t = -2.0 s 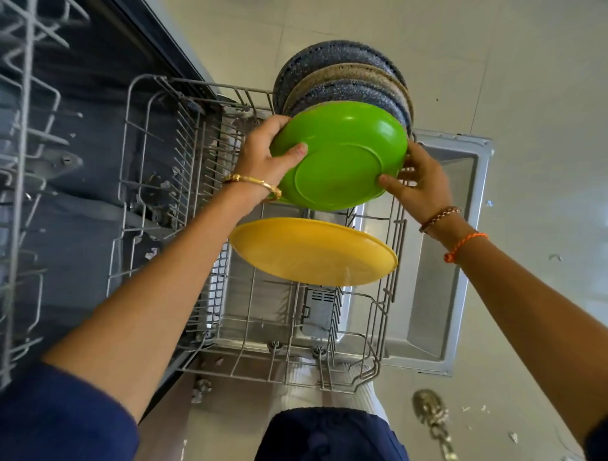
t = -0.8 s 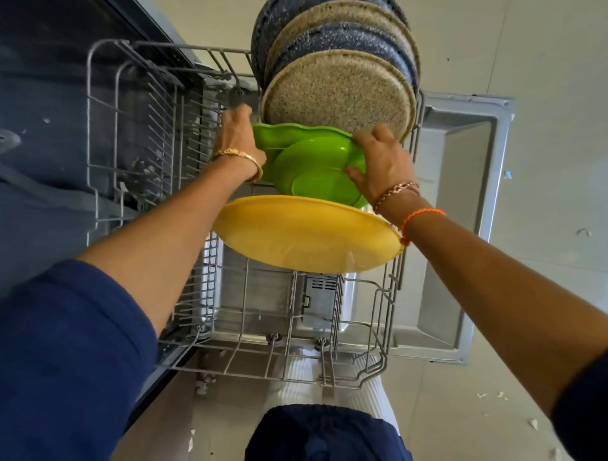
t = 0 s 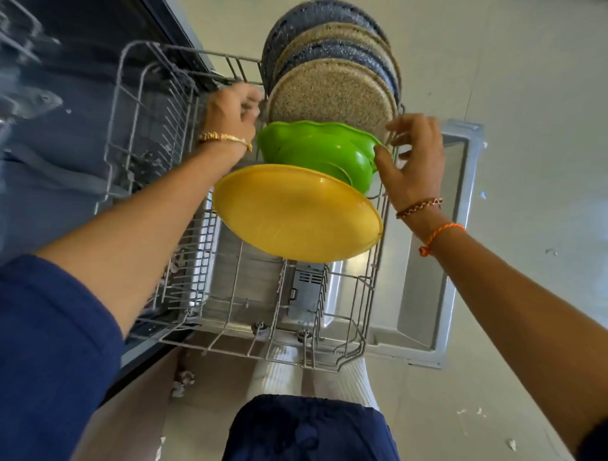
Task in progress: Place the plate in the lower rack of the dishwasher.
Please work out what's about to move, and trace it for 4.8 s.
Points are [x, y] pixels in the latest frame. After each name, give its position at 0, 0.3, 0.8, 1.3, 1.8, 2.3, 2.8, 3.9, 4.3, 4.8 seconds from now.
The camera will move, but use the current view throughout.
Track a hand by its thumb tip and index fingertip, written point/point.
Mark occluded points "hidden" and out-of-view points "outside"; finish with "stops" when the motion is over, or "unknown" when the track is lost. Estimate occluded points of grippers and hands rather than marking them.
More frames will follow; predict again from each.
left hand: [246, 103]/[256, 91] [175, 197]/[200, 169] unknown
right hand: [378, 147]/[389, 130] [493, 197]/[568, 157] unknown

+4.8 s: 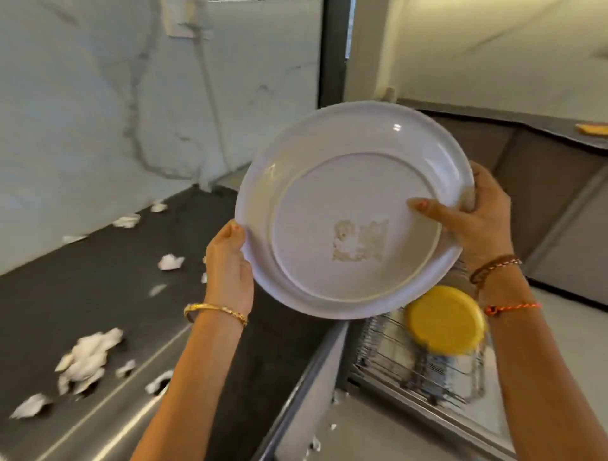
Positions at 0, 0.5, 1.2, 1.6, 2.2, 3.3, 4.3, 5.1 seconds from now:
white plate with floral print: [354, 210] [532, 274] [464, 322] [453, 338] [457, 343] [465, 323] [444, 331] [444, 331]
left hand: [250, 226]/[247, 235] [519, 253]/[514, 240] [441, 310]/[456, 304] [429, 319]/[440, 316] [447, 319]/[449, 321] [458, 300]/[461, 294] outside unknown
right hand: [410, 199]/[444, 163] [562, 280]/[581, 260] [491, 325]/[490, 318] [480, 331]/[477, 324] [485, 336]/[477, 332] [500, 315]/[502, 312] outside/[346, 431] unknown

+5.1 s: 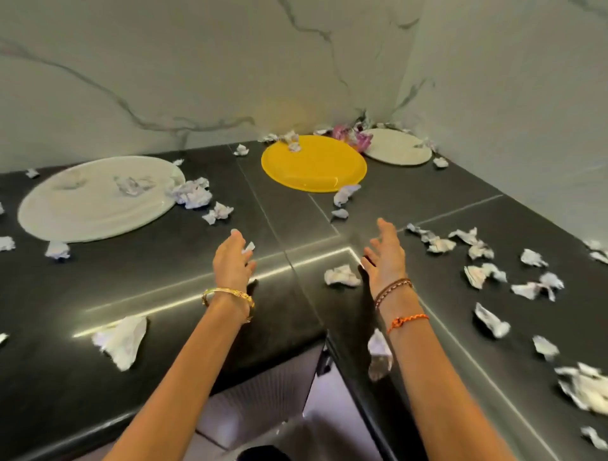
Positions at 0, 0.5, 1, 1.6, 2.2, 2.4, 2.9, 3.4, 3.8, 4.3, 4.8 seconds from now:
large yellow plate: [313, 163] [313, 163] [314, 154] [305, 114] [362, 96] [423, 120] outside hidden hidden hidden hidden

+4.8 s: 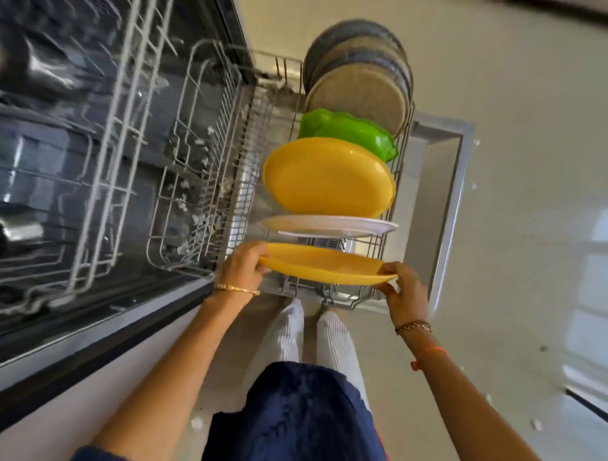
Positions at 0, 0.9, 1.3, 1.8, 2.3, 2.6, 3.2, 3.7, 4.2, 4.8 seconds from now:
large yellow plate: [326, 264] [318, 235] [325, 235] [317, 257] stops
left hand: [261, 270]/[263, 260] [271, 250]/[258, 220] [281, 254]/[274, 217] [278, 307]/[277, 283] unknown
right hand: [379, 285]/[379, 276] [371, 257]/[380, 235] [373, 265]/[381, 233] [397, 291]/[421, 247] unknown

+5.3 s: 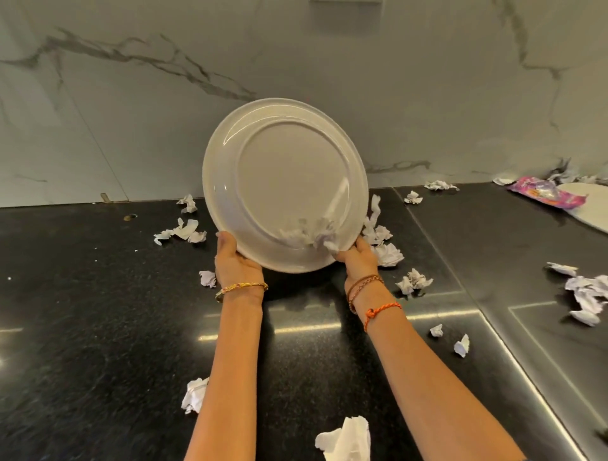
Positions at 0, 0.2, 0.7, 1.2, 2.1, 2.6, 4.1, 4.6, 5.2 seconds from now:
white plate with blue patterned rim: [285, 185] [301, 170] [435, 164] outside hidden hidden hidden hidden hidden
left hand: [227, 230]/[234, 217] [243, 215]/[248, 204] unknown
right hand: [328, 249]/[344, 231] [348, 233]/[353, 237] [525, 210]/[565, 205] unknown

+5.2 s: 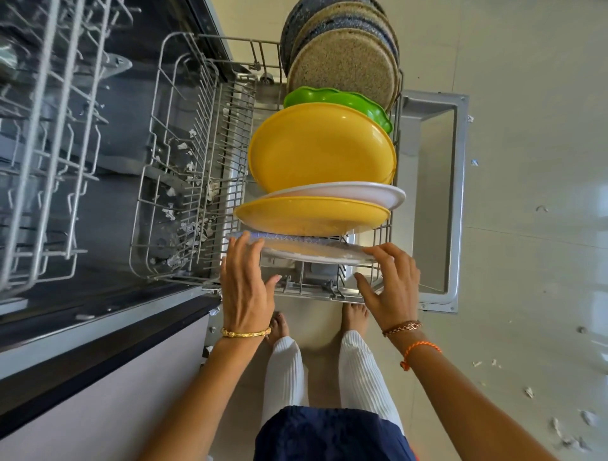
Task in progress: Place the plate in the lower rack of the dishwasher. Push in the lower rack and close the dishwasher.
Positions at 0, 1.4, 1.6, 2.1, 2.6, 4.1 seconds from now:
white plate with blue patterned rim: [309, 249] [296, 250] stops
right hand: [359, 270]/[367, 246] outside outside outside [585, 35]/[550, 49] [379, 143]/[382, 149]

